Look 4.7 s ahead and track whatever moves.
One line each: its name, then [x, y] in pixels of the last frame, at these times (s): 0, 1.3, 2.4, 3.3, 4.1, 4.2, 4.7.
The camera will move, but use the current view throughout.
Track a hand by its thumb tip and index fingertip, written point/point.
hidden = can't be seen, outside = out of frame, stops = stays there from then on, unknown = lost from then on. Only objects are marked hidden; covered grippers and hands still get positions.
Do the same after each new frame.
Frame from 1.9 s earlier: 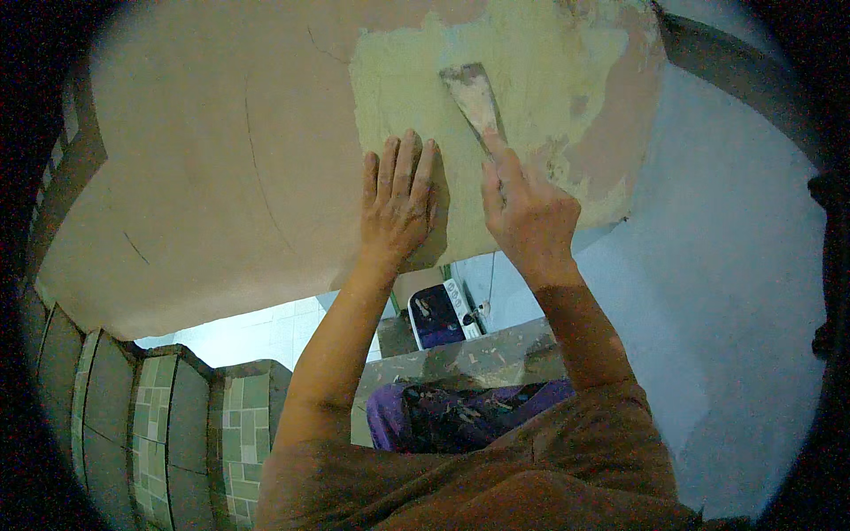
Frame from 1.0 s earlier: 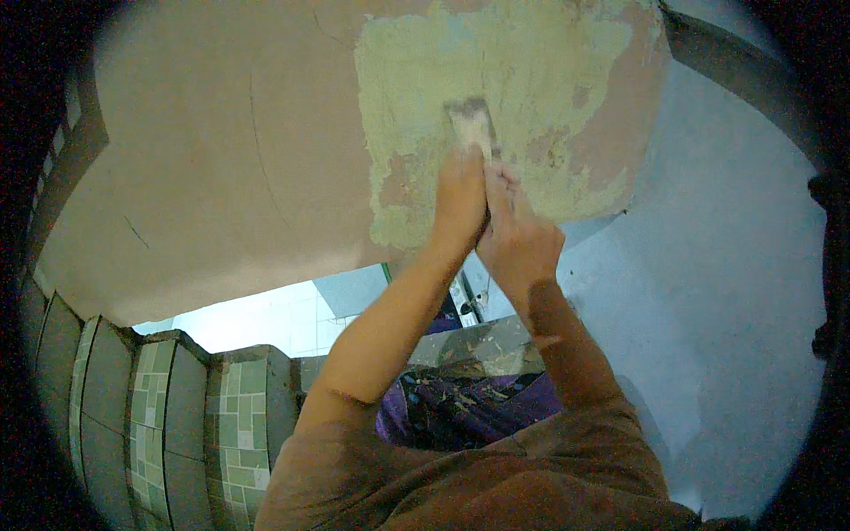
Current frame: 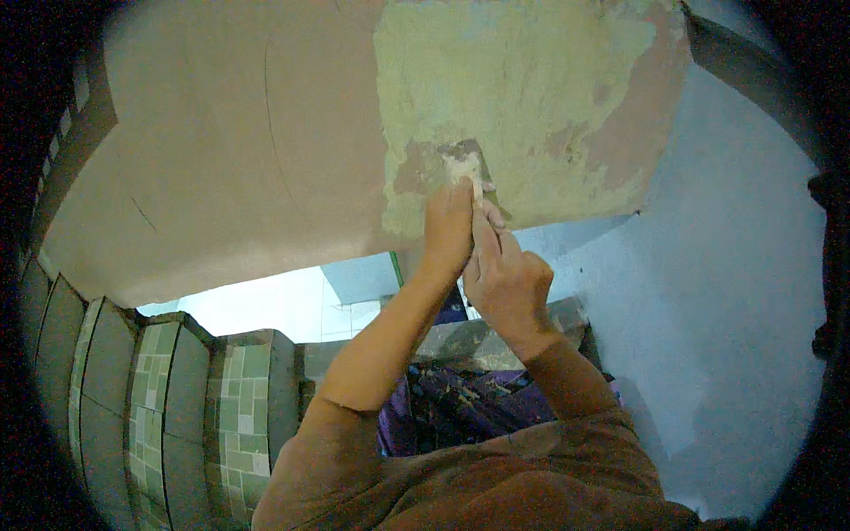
paint-stained metal putty knife: [473, 190] [453, 250] [439, 234] [430, 256] [425, 254] [426, 266] [428, 249]
left hand: [466, 177]/[491, 197] [446, 228]/[460, 242] [430, 222]/[440, 239] [419, 241]/[434, 263] [413, 239]/[428, 260] [415, 242]/[430, 263] [416, 229]/[430, 247]
right hand: [474, 249]/[477, 206] [454, 301]/[462, 270] [440, 296]/[449, 259] [431, 317]/[441, 280] [425, 316]/[435, 276] [426, 317]/[437, 278] [425, 306]/[435, 268]

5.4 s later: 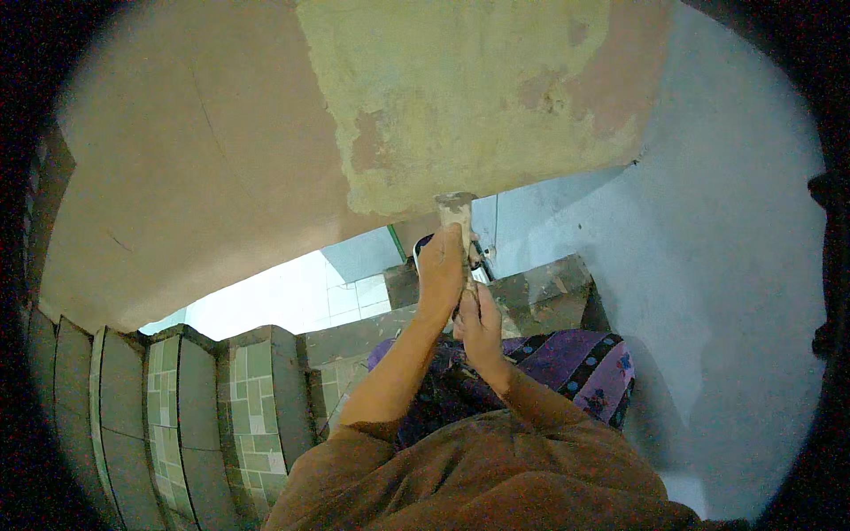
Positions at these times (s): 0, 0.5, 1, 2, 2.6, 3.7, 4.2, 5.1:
paint-stained metal putty knife: [464, 244] [479, 238] [494, 211] [530, 155] [528, 99] outside outside [463, 1]
left hand: [453, 226]/[468, 240] [468, 214]/[481, 238] [489, 191]/[492, 213] [529, 127]/[532, 152] [459, 66]/[451, 19] [417, 10]/outside [422, 11]/outside [427, 23]/outside
right hand: [462, 297]/[458, 284] [475, 287]/[470, 278] [490, 270]/[489, 254] [519, 210]/[513, 203] [537, 142]/[545, 106] [521, 16]/outside outside [480, 46]/[470, 6]

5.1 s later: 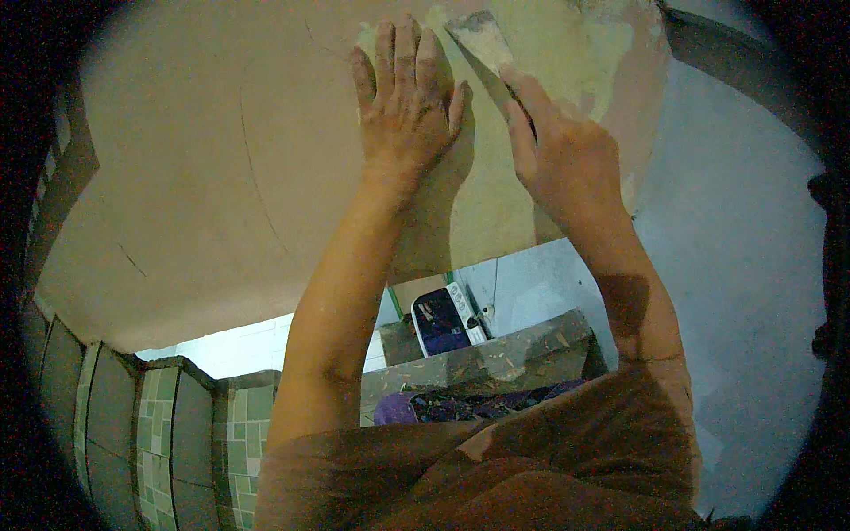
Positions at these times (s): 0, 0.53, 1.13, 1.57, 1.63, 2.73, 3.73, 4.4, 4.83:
paint-stained metal putty knife: [502, 69] [487, 78] [476, 63] [470, 69] [479, 75] [510, 50] [526, 13] outside outside
left hand: [462, 86]/[429, 33] [456, 99]/[426, 49] [455, 107]/[426, 55] [448, 113]/[420, 59] [447, 117]/[421, 61] outside outside outside outside
right hand: [513, 112]/[508, 75] [500, 115]/[495, 80] [492, 107]/[483, 73] [488, 114]/[481, 79] [498, 121]/[491, 86] [542, 104]/[513, 45] [541, 62]/[523, 8] [561, 32]/[559, 22] [575, 27]/outside

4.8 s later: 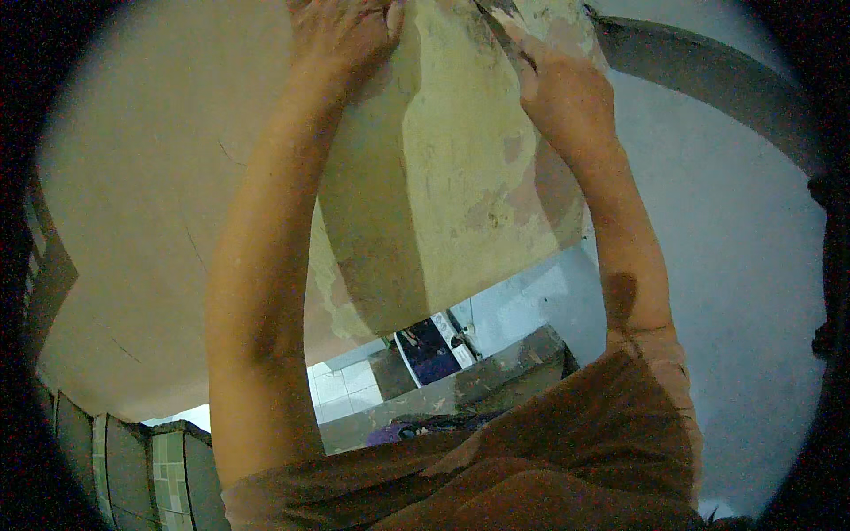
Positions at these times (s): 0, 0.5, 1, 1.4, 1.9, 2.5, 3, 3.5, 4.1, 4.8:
paint-stained metal putty knife: [510, 29] [520, 28] [539, 59] [541, 59] [543, 51] [547, 43] [551, 36] [556, 42] stops
right hand: [524, 69]/[511, 37] [534, 65]/[521, 33] [556, 107]/[541, 70] [550, 102]/[547, 80] [553, 92]/[551, 71] [555, 70]/[552, 47] [556, 49]/[551, 29] [570, 75]/[558, 46] [570, 73]/[570, 59] [568, 58]/[565, 39]

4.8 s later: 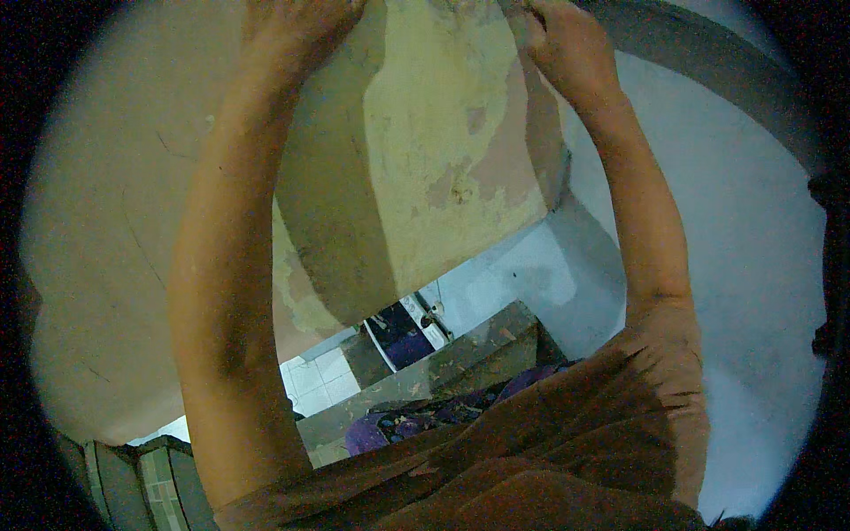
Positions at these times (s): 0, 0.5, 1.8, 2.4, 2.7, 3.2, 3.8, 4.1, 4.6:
paint-stained metal putty knife: [523, 4] hidden hidden hidden hidden hidden outside hidden hidden
right hand: [531, 21]/[527, 4] outside outside outside outside outside outside outside outside

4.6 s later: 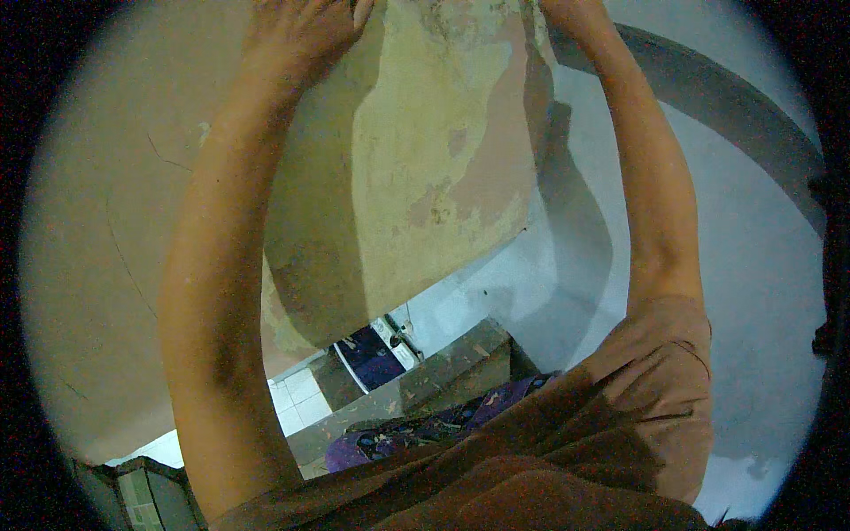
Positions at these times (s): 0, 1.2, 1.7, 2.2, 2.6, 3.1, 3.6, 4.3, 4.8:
paint-stained metal putty knife: hidden hidden hidden hidden hidden hidden hidden [531, 80] [514, 151]
right hand: outside outside outside outside [556, 6]/outside outside outside [538, 112]/[532, 88] [523, 189]/[519, 162]

